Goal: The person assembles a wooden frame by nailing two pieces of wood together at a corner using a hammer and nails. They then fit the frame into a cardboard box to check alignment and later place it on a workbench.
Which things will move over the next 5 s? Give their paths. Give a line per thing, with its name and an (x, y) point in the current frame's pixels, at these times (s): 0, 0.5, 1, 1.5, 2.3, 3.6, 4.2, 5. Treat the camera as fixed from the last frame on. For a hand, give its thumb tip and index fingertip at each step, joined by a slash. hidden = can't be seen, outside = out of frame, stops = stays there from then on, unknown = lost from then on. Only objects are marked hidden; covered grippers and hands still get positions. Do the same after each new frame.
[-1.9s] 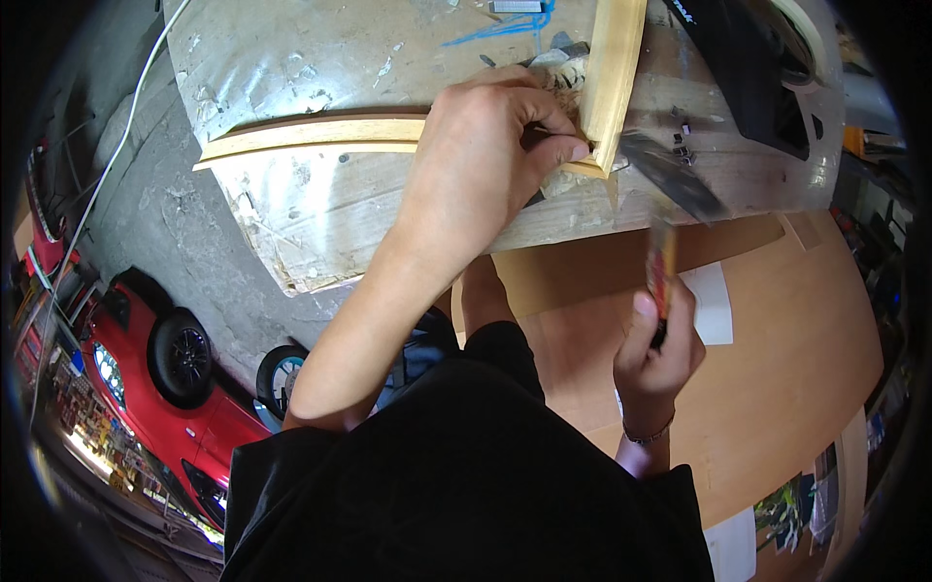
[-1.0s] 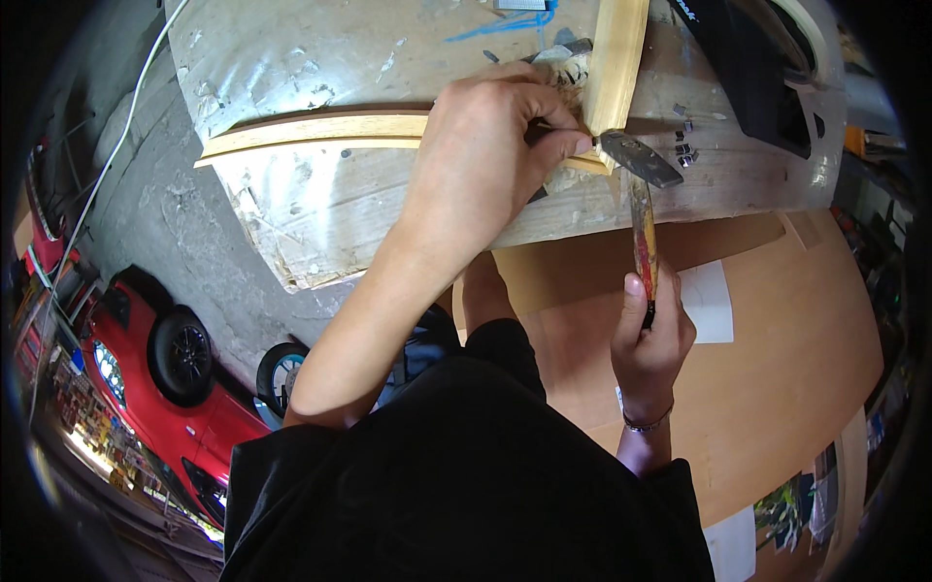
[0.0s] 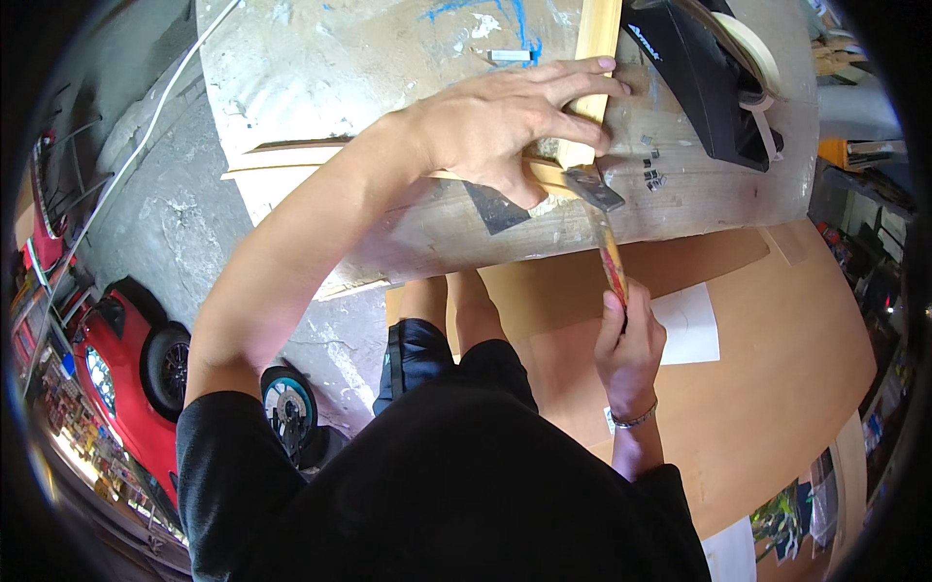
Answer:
hammer with worn wooden handle: (606, 237) (687, 305) (670, 282) (637, 256) (720, 243) (713, 186) stops
small metal nail: hidden hidden hidden hidden hidden (580, 234) (570, 185) (567, 180)
left hand: (525, 188)/(607, 152) (519, 184)/(602, 146) (522, 181)/(598, 145) (521, 184)/(593, 146) (553, 166)/(538, 141) (567, 248)/(567, 222) (547, 193)/(554, 177) (545, 187)/(553, 166)
right hand: (603, 296)/(615, 277) (623, 308)/(633, 288) (611, 298)/(621, 283) (612, 294)/(617, 283) (683, 273)/(700, 266) (586, 240)/(588, 222) (583, 182)/(580, 172) (583, 185)/(585, 174)

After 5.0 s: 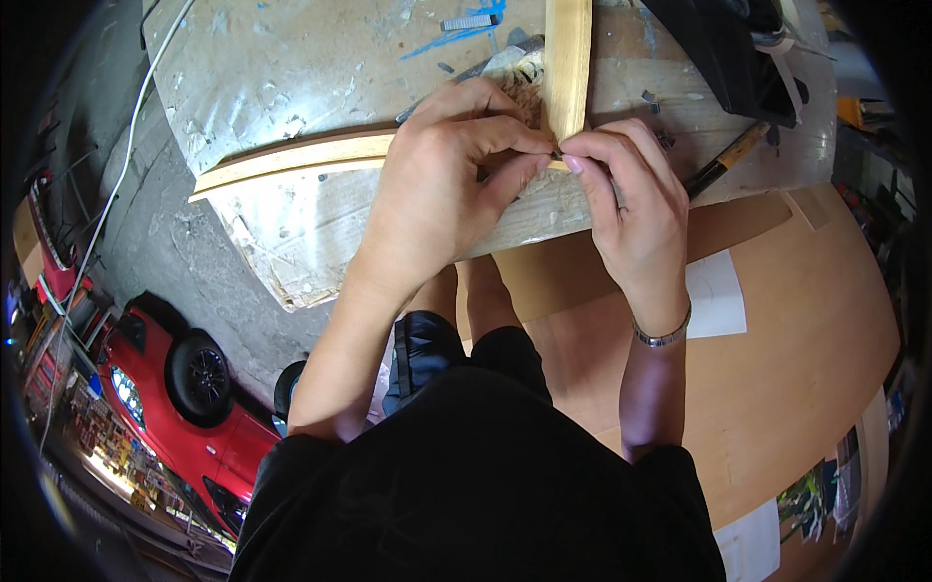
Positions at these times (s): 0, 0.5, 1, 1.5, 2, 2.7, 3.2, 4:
small metal nail: (558, 153) (556, 149) (550, 142) (559, 135) (559, 147) (557, 140) (545, 132) (553, 143)
left hand: (533, 163)/(540, 138) (535, 148)/(539, 123) (529, 148)/(532, 128) (540, 149)/(539, 132) (538, 153)/(537, 138) (535, 141)/(524, 127) (522, 130)/(516, 115) (533, 147)/(531, 129)
right hand: (578, 158)/(579, 144) (573, 158)/(577, 144) (570, 143)/(568, 133) (581, 138)/(576, 129) (589, 144)/(573, 135) (586, 163)/(575, 149) (576, 148)/(575, 136) (574, 149)/(566, 133)

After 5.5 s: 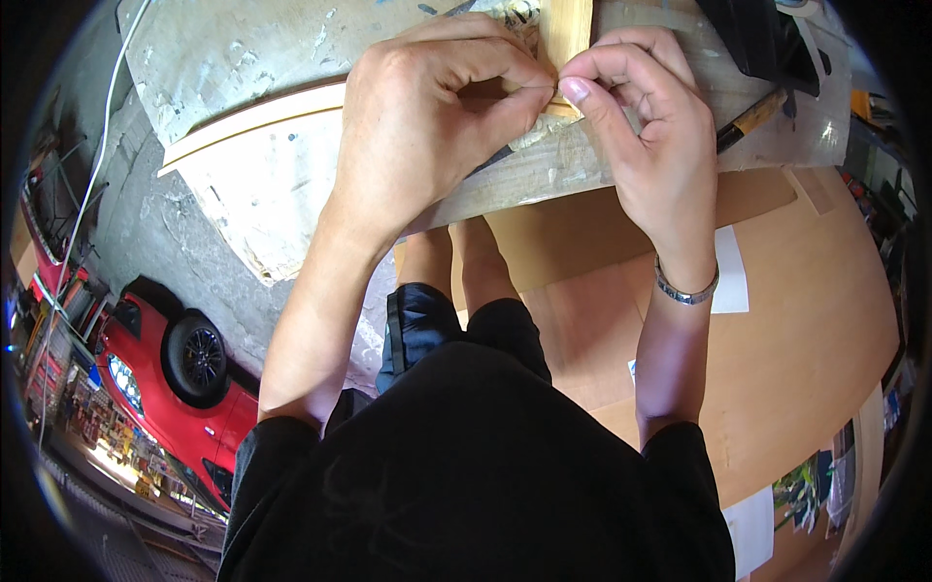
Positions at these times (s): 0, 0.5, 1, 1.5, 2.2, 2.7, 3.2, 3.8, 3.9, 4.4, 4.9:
hammer with worn wooden handle: (756, 115) (756, 115) (756, 115) (756, 115) (756, 115) (756, 115) (755, 122) (676, 219) (655, 209) (681, 203) (633, 182)
left hand: (541, 98)/(546, 81) (538, 98)/(544, 81) (536, 97)/(546, 81) (537, 96)/(544, 83) (531, 90)/(525, 70) (544, 92)/(532, 74) (542, 92)/(528, 76) (544, 91)/(530, 74) stops
right hand: (575, 81)/(572, 75) (586, 86)/(587, 79) (581, 86)/(585, 82) (580, 86)/(585, 79) (581, 89)/(589, 83) (583, 94)/(587, 87) (706, 136)/(741, 145) (664, 287)/(650, 292) (650, 283)/(644, 286) (649, 278)/(649, 268) (638, 267)/(639, 264)

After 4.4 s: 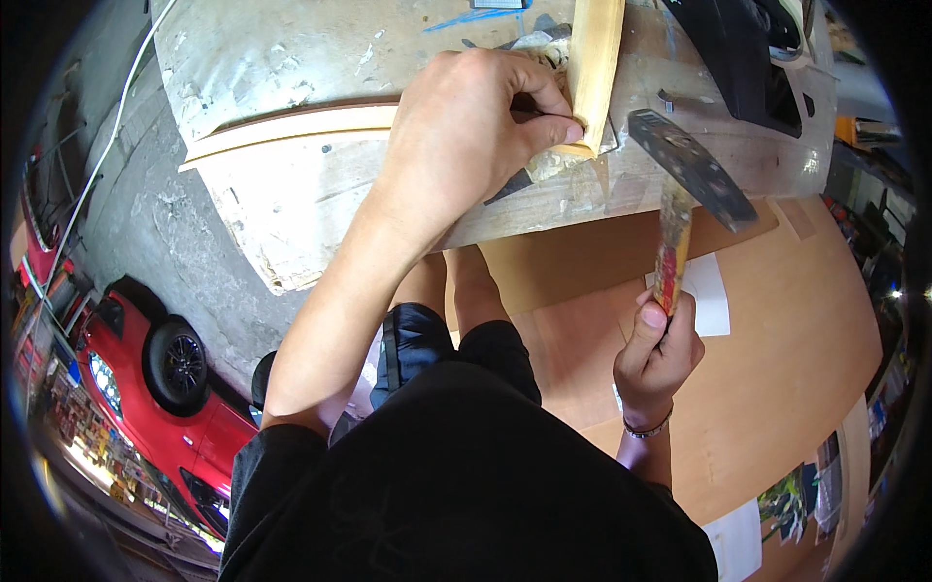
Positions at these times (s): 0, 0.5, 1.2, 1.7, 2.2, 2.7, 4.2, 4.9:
hammer with worn wooden handle: (674, 233) (632, 214) (662, 225) (681, 140) (671, 161) (637, 232) (723, 332) (703, 339)
left hand: (569, 130)/(557, 111) (570, 130)/(558, 114) (569, 128)/(556, 112) (558, 127)/(549, 111) (552, 175)/(560, 138) (536, 163)/(540, 132) (526, 137)/(615, 91) (515, 142)/(618, 98)
right hand: (645, 298)/(643, 290) (635, 289)/(634, 287) (640, 291)/(641, 288) (628, 216)/(632, 228) (628, 240)/(623, 248) (628, 287)/(629, 291) (651, 331)/(651, 311) (638, 312)/(641, 305)

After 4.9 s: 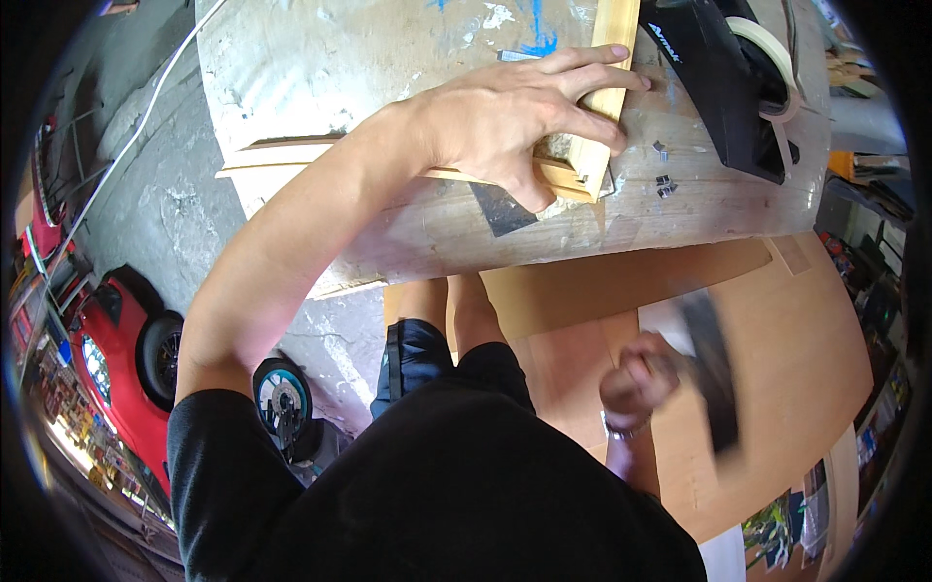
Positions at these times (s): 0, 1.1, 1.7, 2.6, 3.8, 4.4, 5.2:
hammer with worn wooden handle: (681, 364) (662, 283) (697, 258) (708, 229) stops
left hand: (526, 183)/(619, 150) (529, 187)/(614, 151) (523, 203)/(576, 184) (512, 198)/(552, 182) (513, 177)/(526, 138) (568, 268)/(575, 237) (555, 255)/(558, 241)
right hand: (625, 338)/(628, 333) (622, 321)/(628, 320) (678, 293)/(683, 287) (654, 155)/(664, 145) (577, 224)/(563, 174) (600, 258)/(605, 245) (575, 250)/(569, 233)

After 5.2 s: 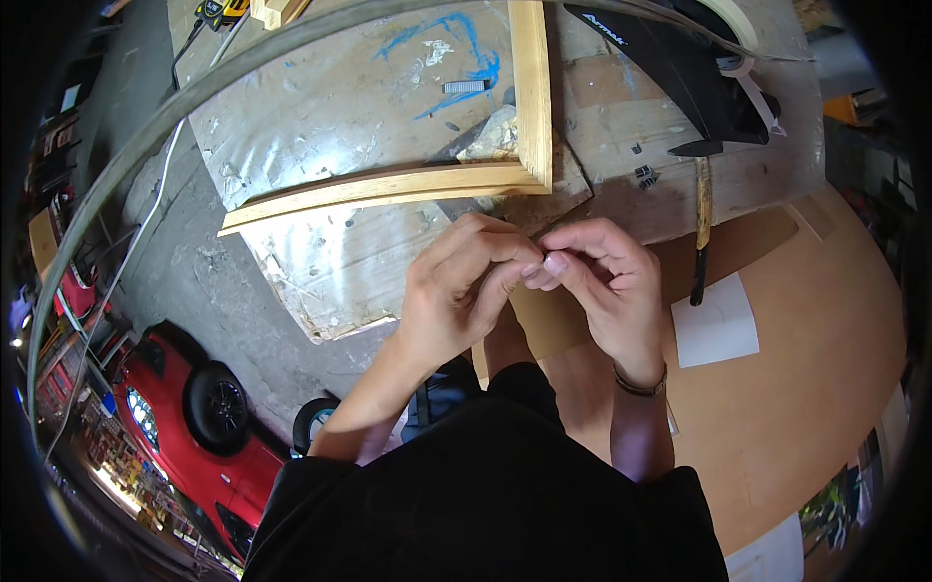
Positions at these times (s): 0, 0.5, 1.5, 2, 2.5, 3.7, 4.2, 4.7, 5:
small metal nail: (545, 256) (544, 250) (538, 171) stops
left hand: (533, 264)/(530, 249) (527, 257)/(523, 239) (518, 183)/(519, 169) (518, 182)/(524, 166) (523, 179)/(524, 169) (524, 177)/(524, 163) (524, 178)/(526, 164) (530, 180)/(534, 171) (529, 178)/(525, 164)
right hand: (552, 255)/(544, 239) (555, 237)/(548, 236) (566, 188)/(551, 163) stops

